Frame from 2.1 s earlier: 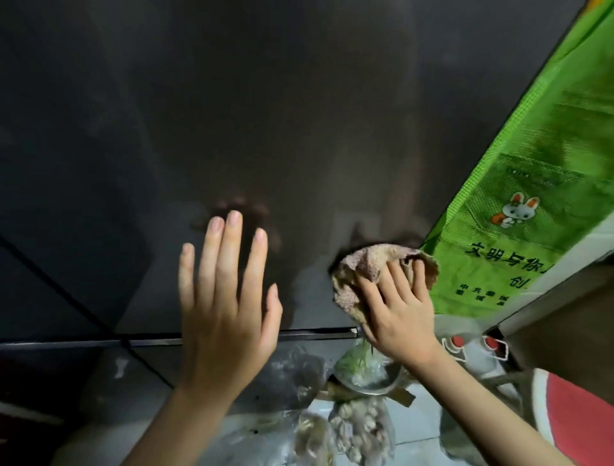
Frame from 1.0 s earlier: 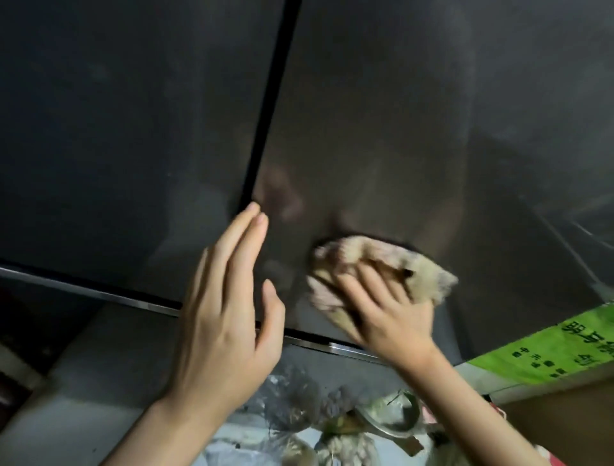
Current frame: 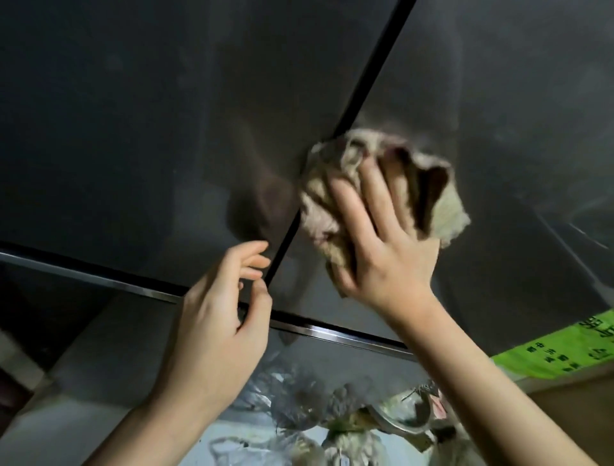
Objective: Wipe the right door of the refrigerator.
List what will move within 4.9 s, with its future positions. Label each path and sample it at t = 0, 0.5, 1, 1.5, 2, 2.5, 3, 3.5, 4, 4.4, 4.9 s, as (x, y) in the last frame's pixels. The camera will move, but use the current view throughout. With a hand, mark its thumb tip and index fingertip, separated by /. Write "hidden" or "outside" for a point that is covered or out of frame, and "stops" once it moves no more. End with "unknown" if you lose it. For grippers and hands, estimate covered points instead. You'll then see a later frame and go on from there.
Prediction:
beige and pink cleaning cloth: (382, 187) (401, 248) (432, 281) (436, 306) (446, 331) (479, 337) (494, 340) (511, 330) (409, 339) (461, 348) (420, 338)
left hand: (262, 282)/(271, 244) (283, 279)/(297, 262) (341, 288)/(346, 281) (396, 301)/(393, 302) (430, 308)/(426, 307) (472, 318)/(473, 314) (479, 330)/(489, 327) (478, 335)/(476, 328) (413, 330)/(419, 325) (385, 333)/(382, 328) (305, 313)/(303, 303)
right hand: (328, 226)/(341, 173) (357, 276)/(357, 238) (401, 305)/(391, 270) (418, 328)/(403, 291) (424, 349)/(419, 318) (462, 352)/(445, 330) (477, 352)/(471, 336) (491, 343)/(492, 323) (396, 340)/(373, 333) (435, 364)/(422, 342) (407, 359)/(386, 324)

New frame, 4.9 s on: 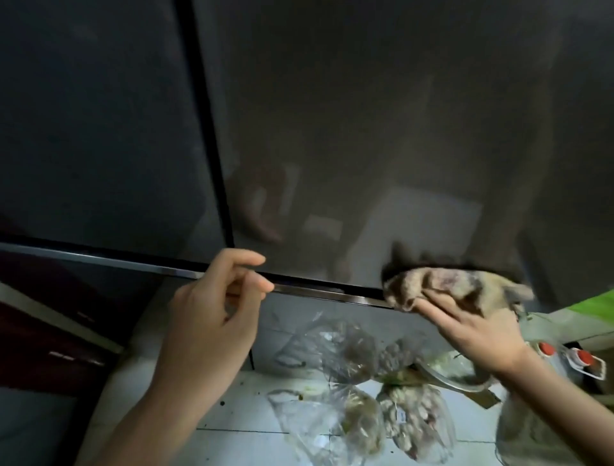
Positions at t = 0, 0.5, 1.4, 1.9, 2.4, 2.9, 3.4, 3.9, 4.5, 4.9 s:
beige and pink cleaning cloth: (455, 290) (307, 267) (386, 279) (512, 298) (572, 307) (481, 330) (384, 311) (387, 309) (355, 304) (370, 308)
left hand: (262, 272)/(269, 260) (188, 270)/(202, 251) (200, 283)/(221, 276) (336, 302)/(354, 296) (410, 332)/(405, 303) (393, 335)/(377, 299) (342, 319)/(336, 290) (321, 311)/(322, 293) (232, 304)/(215, 277) (218, 309)/(217, 274)
right hand: (440, 316)/(405, 276) (321, 286)/(267, 259) (372, 308)/(334, 267) (506, 325)/(457, 291) (567, 336)/(553, 305) (454, 352)/(465, 301) (354, 310)/(363, 288) (360, 323)/(372, 300) (326, 316)/(344, 290) (354, 321)/(358, 280)

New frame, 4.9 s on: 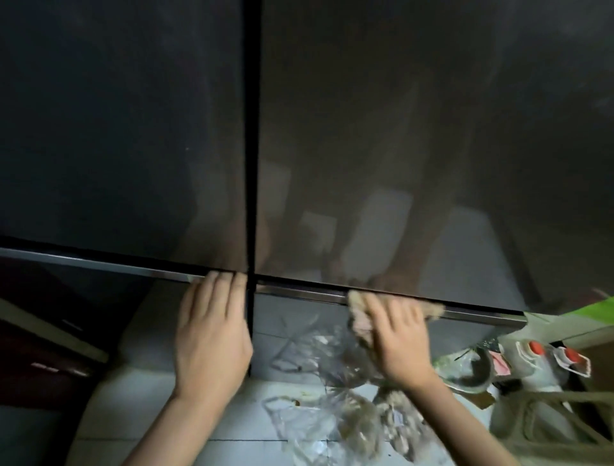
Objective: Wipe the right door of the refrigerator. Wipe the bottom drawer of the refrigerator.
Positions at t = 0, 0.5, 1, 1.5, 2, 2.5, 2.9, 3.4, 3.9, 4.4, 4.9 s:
beige and pink cleaning cloth: (384, 312) (338, 304) (297, 303) (432, 321) (497, 374) (500, 337) (395, 329) (294, 316) (278, 316) (381, 324) (189, 290)
left hand: (230, 316)/(228, 279) (227, 330)/(235, 279) (225, 337)/(237, 285) (310, 341)/(306, 297) (340, 342)/(329, 299) (349, 335)/(330, 300) (332, 341)/(326, 301) (280, 343)/(249, 286) (270, 341)/(256, 294) (197, 325)/(198, 277) (90, 319)/(101, 265)
right hand: (367, 325)/(371, 284) (318, 321)/(323, 280) (286, 321)/(284, 276) (402, 351)/(416, 299) (515, 364)/(512, 347) (529, 310)/(511, 291) (417, 294)/(385, 283) (317, 289)/(279, 280) (305, 278)/(262, 273) (355, 303)/(350, 307) (195, 296)/(174, 259)

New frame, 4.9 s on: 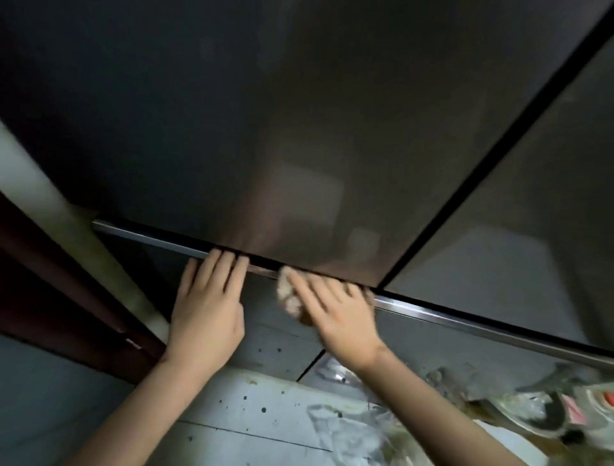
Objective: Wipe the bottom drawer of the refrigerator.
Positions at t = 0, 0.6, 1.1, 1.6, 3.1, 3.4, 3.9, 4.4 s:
beige and pink cleaning cloth: (312, 296) (268, 288) (205, 263) (181, 257) (338, 299) (324, 307) (248, 279) (155, 257)
left hand: (226, 311)/(236, 264) (144, 270)/(134, 232) (128, 236)/(108, 207) (86, 227)/(104, 220) (188, 287)/(192, 255) (186, 280)/(194, 253) (171, 289)/(191, 256) (67, 229)/(56, 190)
right hand: (316, 302)/(300, 266) (252, 310)/(259, 257) (199, 274)/(181, 241) (125, 255)/(122, 234) (346, 311)/(327, 272) (342, 310)/(350, 281) (286, 273)/(285, 255) (181, 245)/(176, 228)

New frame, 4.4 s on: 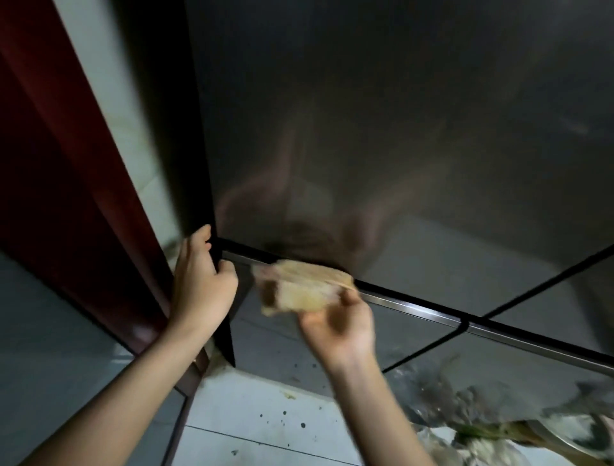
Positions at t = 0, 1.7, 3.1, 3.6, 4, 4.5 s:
beige and pink cleaning cloth: (301, 286) (452, 343) (405, 318) (420, 325) (376, 304) (303, 300)
left hand: (217, 259)/(205, 224) (310, 306)/(301, 276) (318, 284)/(314, 263) (318, 283)/(314, 261) (300, 312)/(306, 282) (250, 306)/(218, 267)
right hand: (329, 277)/(314, 261) (447, 353)/(438, 321) (353, 310)/(391, 293) (375, 315)/(416, 296) (345, 312)/(364, 284) (303, 322)/(284, 295)

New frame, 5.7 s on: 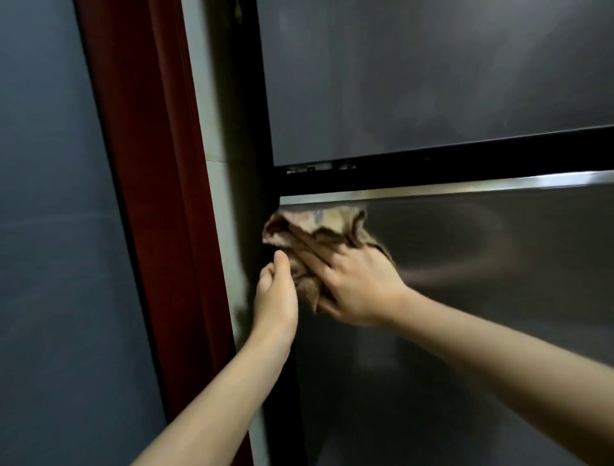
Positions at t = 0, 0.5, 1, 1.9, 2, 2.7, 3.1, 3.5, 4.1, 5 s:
beige and pink cleaning cloth: (321, 240) (413, 269) (490, 276) (536, 323) (533, 297) (493, 216) (441, 276) (448, 336) (350, 269) (329, 370)
left hand: (282, 247)/(290, 256) (339, 275)/(288, 237) (402, 294)/(373, 233) (457, 327)/(421, 270) (457, 326)/(420, 270) (411, 316)/(387, 265) (334, 317)/(283, 285) (334, 325)/(282, 310) (293, 340)/(279, 321) (269, 369)/(308, 368)
right hand: (311, 295)/(301, 251) (414, 330)/(388, 279) (492, 326)/(459, 274) (538, 375)/(500, 332) (544, 343)/(500, 303) (463, 263)/(457, 213) (438, 309)/(409, 277) (453, 380)/(418, 337) (353, 305)/(326, 272) (347, 394)/(336, 376)

